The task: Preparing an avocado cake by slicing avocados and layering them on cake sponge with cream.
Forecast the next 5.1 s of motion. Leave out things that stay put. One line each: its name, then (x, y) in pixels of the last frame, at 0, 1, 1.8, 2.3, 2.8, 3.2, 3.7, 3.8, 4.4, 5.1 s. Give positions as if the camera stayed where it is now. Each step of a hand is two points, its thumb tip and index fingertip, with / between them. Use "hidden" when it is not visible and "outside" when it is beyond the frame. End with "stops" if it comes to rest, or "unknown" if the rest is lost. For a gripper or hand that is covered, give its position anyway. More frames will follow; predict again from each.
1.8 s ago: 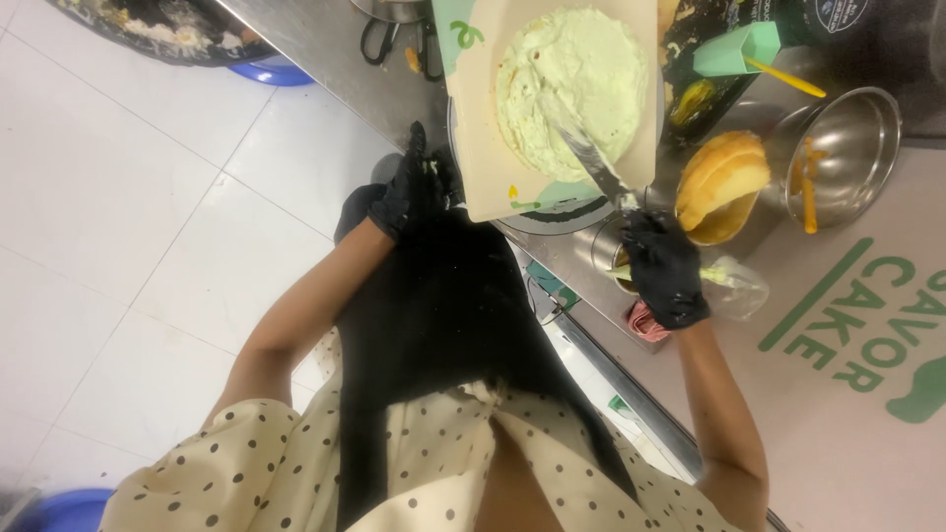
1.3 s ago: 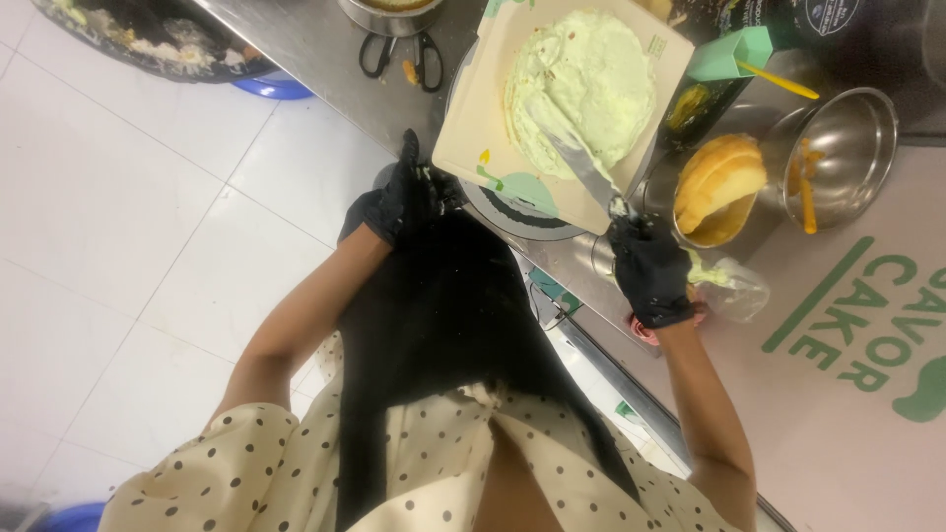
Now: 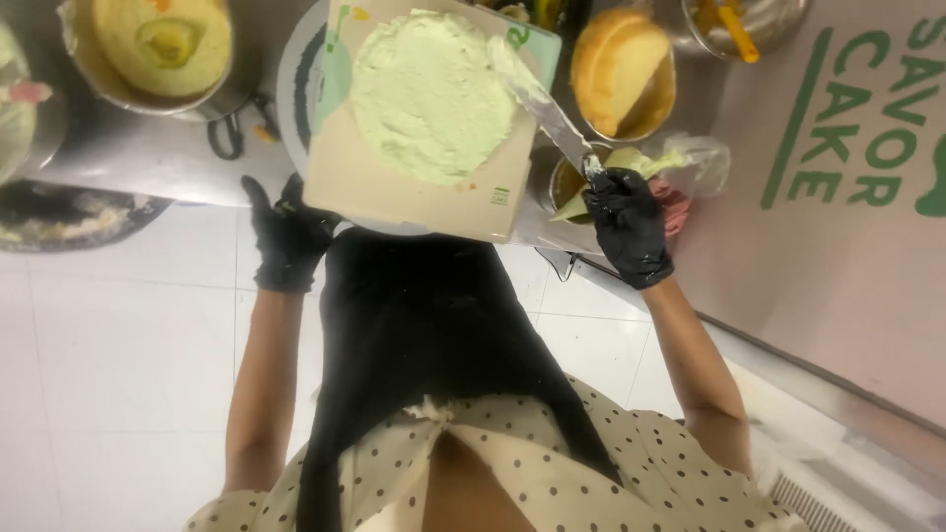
cream-covered cake on square board: (433, 96) (443, 61) stops
round metal cake turntable: (307, 96) (298, 47) stops
wooden-handled icing spatula: (562, 130) outside outside stops
yellow-handled knife: (726, 15) (726, 15) (773, 45) (492, 132) (485, 150) (491, 149) (517, 158) (514, 155) (501, 159) (495, 164)
peeled avocado half: (168, 41) (168, 41) (307, 42) (413, 43) (450, 101) (439, 125) (434, 125) (434, 129) (420, 136) (423, 130)
left hand: (248, 178)/(324, 161) outside outside outside (415, 41)/(419, 6) (399, 55)/(412, 32) (435, 71)/(433, 49) (435, 73)/(433, 52) (426, 73)/(425, 58) (433, 72)/(440, 47)
right hand: (589, 197)/(589, 180) outside outside/(784, 7) (507, 67)/(511, 9) (478, 129)/(498, 55) (500, 103)/(476, 63) (511, 122)/(510, 45) (511, 119)/(510, 55) (509, 107)/(491, 68) (501, 115)/(486, 76)

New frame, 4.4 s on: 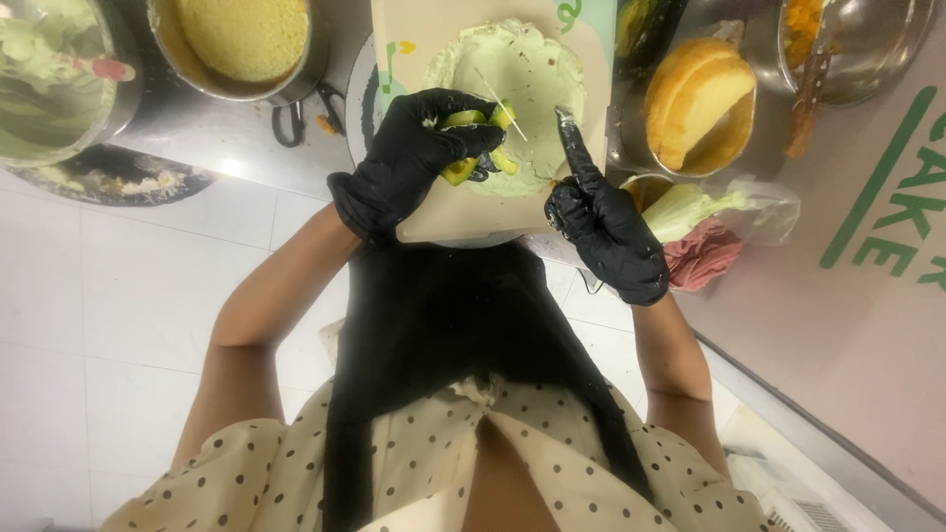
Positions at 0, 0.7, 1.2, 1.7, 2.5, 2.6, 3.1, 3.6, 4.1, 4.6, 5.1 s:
yellow-handled knife: (553, 179) (548, 182) (559, 183) (573, 186) (552, 197) (545, 198) (541, 185) (525, 171) (504, 171) (560, 159) (647, 132)
peeled avocado half: (476, 140) (482, 134) (471, 116) (462, 121) (466, 135) (463, 134) (463, 144) (456, 144) (449, 145) (442, 138) (559, 124)
left hand: (493, 136)/(495, 116) (500, 142)/(513, 113) (495, 126)/(497, 74) (484, 133)/(497, 82) (494, 133)/(497, 109) (495, 133)/(495, 109) (484, 135)/(491, 114) (478, 134)/(481, 110) (472, 137)/(480, 110) (471, 127)/(474, 100) (588, 130)/(596, 95)
right hand: (571, 173)/(562, 124) (561, 183)/(555, 132) (585, 189)/(568, 140) (556, 216)/(564, 136) (555, 197)/(555, 131) (548, 195)/(554, 129) (539, 185)/(557, 120) (521, 183)/(531, 118) (505, 182)/(516, 121) (544, 181)/(546, 125) (603, 136)/(632, 102)

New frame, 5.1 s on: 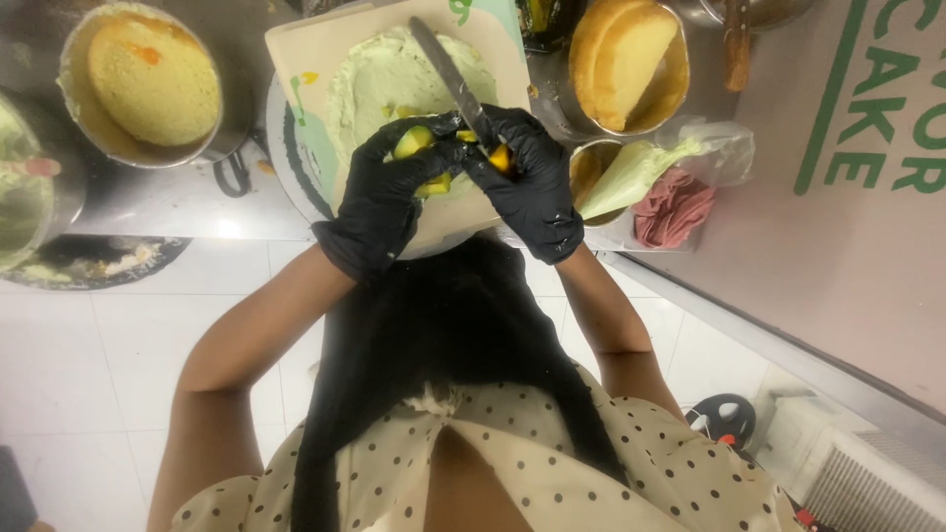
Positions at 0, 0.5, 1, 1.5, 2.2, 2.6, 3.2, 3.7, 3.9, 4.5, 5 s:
yellow-handled knife: (492, 145) outside (486, 127) (441, 118) (482, 133) (474, 141) (466, 152) (423, 164) (417, 164) (404, 165) (425, 98)
peeled avocado half: (423, 157) (508, 10) (416, 38) (407, 84) (400, 131) (404, 144) (346, 165) (373, 178) (369, 182) (354, 174) (344, 165)
left hand: (446, 155)/(445, 120) outside (390, 27)/outside (371, 73)/(389, 18) (414, 125)/(419, 90) (420, 144)/(431, 121) (364, 153)/(378, 125) (384, 167)/(396, 157) (376, 168)/(392, 152) (368, 170)/(375, 139) (366, 167)/(371, 122)
right hand: (468, 155)/(478, 118) outside (487, 106)/(474, 36) (468, 124)/(475, 64) (500, 153)/(493, 66) (489, 151)/(472, 87) (475, 163)/(447, 126) (443, 184)/(408, 122) (439, 180)/(406, 121) (427, 178)/(388, 123) (433, 103)/(403, 74)

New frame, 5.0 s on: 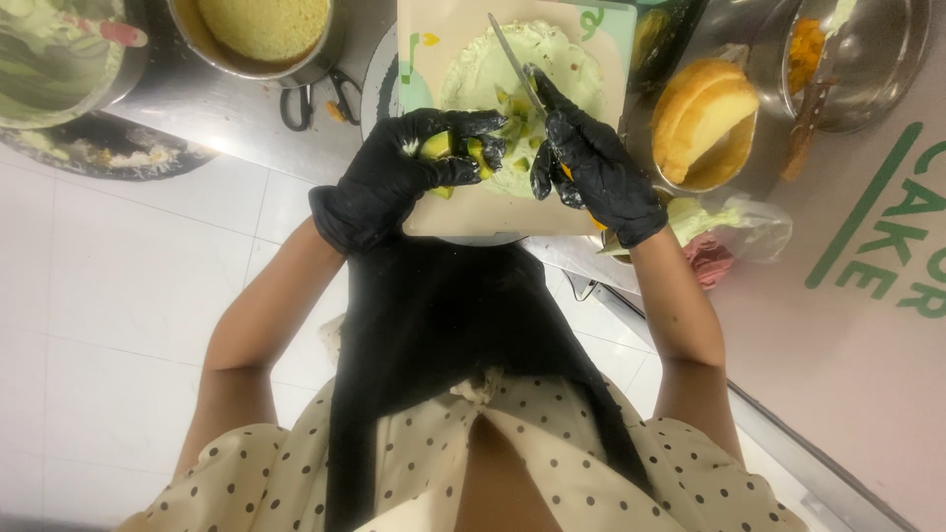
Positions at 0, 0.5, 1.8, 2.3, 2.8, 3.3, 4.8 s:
yellow-handled knife: (544, 118) (532, 191) (571, 147) (598, 163) (701, 77) (737, 28) (579, 182)
peeled avocado half: (448, 155) (459, 142) (491, 126) (511, 124) (544, 121) (516, 107) (518, 110)
left hand: (470, 165)/(489, 124) (489, 149)/(494, 117) (513, 113)/(525, 81) (537, 116)/(550, 81) (570, 113)/(593, 74) (512, 97)/(547, 44) (509, 111)/(520, 78)
right hand: (554, 128)/(530, 85) (542, 192)/(534, 132) (569, 160)/(571, 104) (596, 152)/(594, 107) (661, 79)/(677, 56) (699, 32)/(724, 17) (583, 182)/(595, 96)

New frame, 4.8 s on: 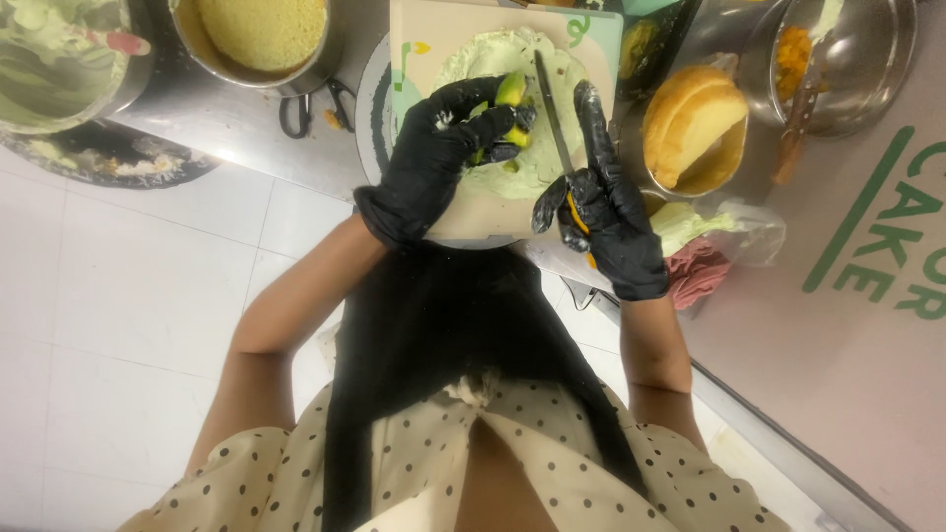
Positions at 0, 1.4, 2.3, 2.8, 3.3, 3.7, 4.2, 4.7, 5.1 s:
yellow-handled knife: (569, 183) (536, 179) (532, 132) (559, 88) (518, 114) (519, 84) (494, 104) (511, 129) (511, 135)
peeled avocado half: (507, 115) (507, 153) (508, 122) (459, 103) (467, 91) (442, 78) (446, 80) (436, 91) (423, 78)
left hand: (499, 116)/(509, 85) (489, 149)/(498, 138) (492, 124)/(502, 101) (454, 79)/(466, 54) (486, 109)/(494, 58) (458, 92)/(459, 37) (468, 88)/(469, 48) (457, 93)/(452, 59) (469, 87)/(450, 56)
right hand: (573, 181)/(582, 100) (543, 200)/(536, 130) (538, 147)/(525, 82) (557, 71)/(533, 34) (528, 140)/(515, 67) (537, 94)/(513, 48) (498, 132)/(498, 71) (508, 103)/(501, 51) (508, 111)/(490, 67)

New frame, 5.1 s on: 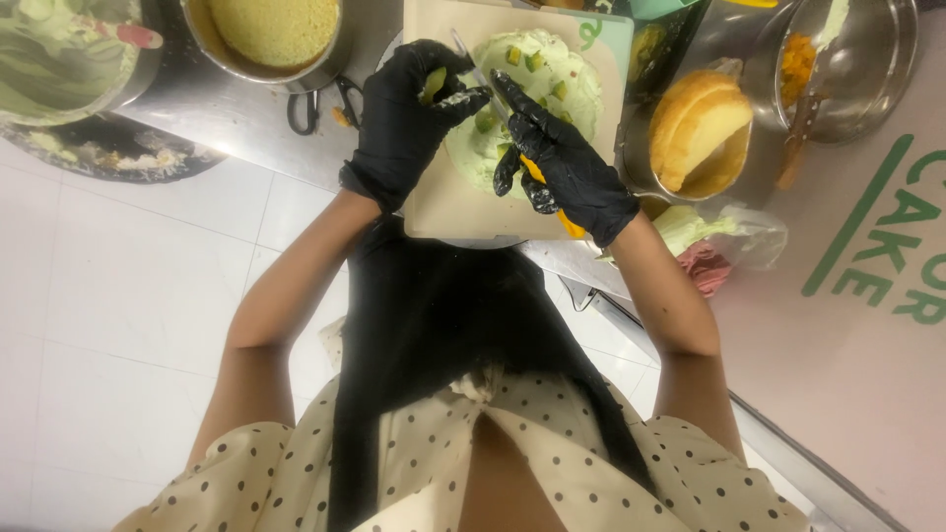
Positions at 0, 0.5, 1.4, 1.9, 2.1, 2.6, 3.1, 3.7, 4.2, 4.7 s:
yellow-handled knife: (519, 145) (544, 160) (567, 224) (549, 228) (546, 231) (541, 228) (510, 215) (521, 223) (572, 198) (563, 175)
peeled avocado half: (433, 86) (440, 113) (487, 200) (499, 185) (509, 201) (483, 212) (436, 175) (490, 205) (492, 191) (481, 175)
left hand: (478, 95)/(460, 65) (460, 95)/(467, 52) (487, 178)/(514, 129) (497, 200)/(514, 117) (494, 216)/(531, 139) (463, 221)/(498, 174) (425, 179)/(444, 153) (466, 209)/(483, 187) (482, 194)/(509, 166) (482, 197)/(495, 149)
right hand: (517, 121)/(500, 77) (548, 141)/(534, 84) (567, 222)/(557, 165) (573, 230)/(563, 172) (551, 248)/(547, 179) (543, 229)/(523, 180) (514, 228)/(503, 168) (520, 238)/(505, 184) (578, 199)/(561, 150) (550, 198)/(561, 131)

